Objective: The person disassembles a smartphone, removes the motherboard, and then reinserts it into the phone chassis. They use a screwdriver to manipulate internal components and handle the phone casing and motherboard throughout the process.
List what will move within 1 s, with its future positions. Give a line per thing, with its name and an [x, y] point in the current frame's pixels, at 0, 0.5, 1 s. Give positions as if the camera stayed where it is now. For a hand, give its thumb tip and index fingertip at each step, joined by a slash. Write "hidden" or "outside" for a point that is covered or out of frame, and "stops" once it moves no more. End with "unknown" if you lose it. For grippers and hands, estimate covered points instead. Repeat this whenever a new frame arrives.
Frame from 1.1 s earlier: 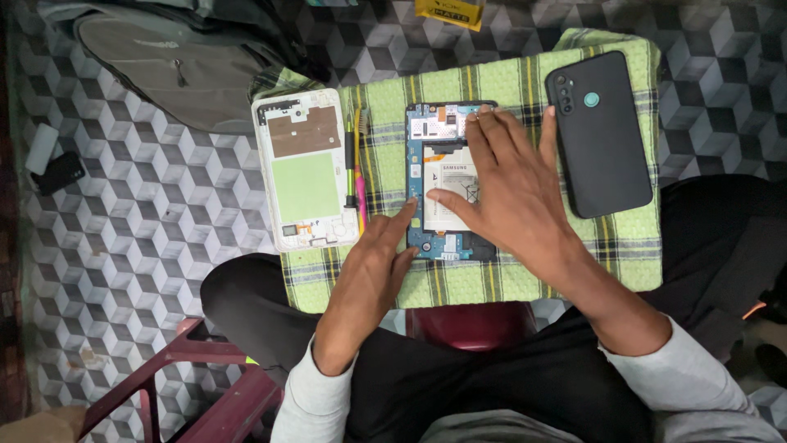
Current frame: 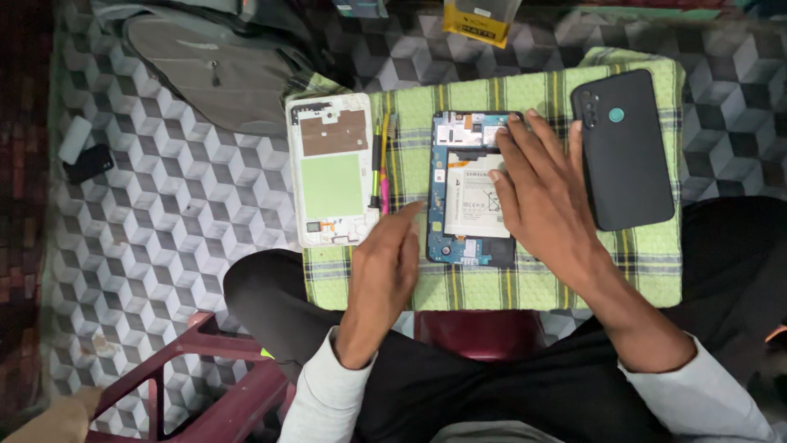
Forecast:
black screwdriver with yellow-green stripes: [375, 171] [375, 171] [324, 174]
left hand: [410, 235]/[415, 201] [383, 205]/[367, 172] [319, 226]/[310, 198]
right hand: [497, 173]/[503, 137] [498, 173]/[501, 135] [493, 193]/[497, 153]

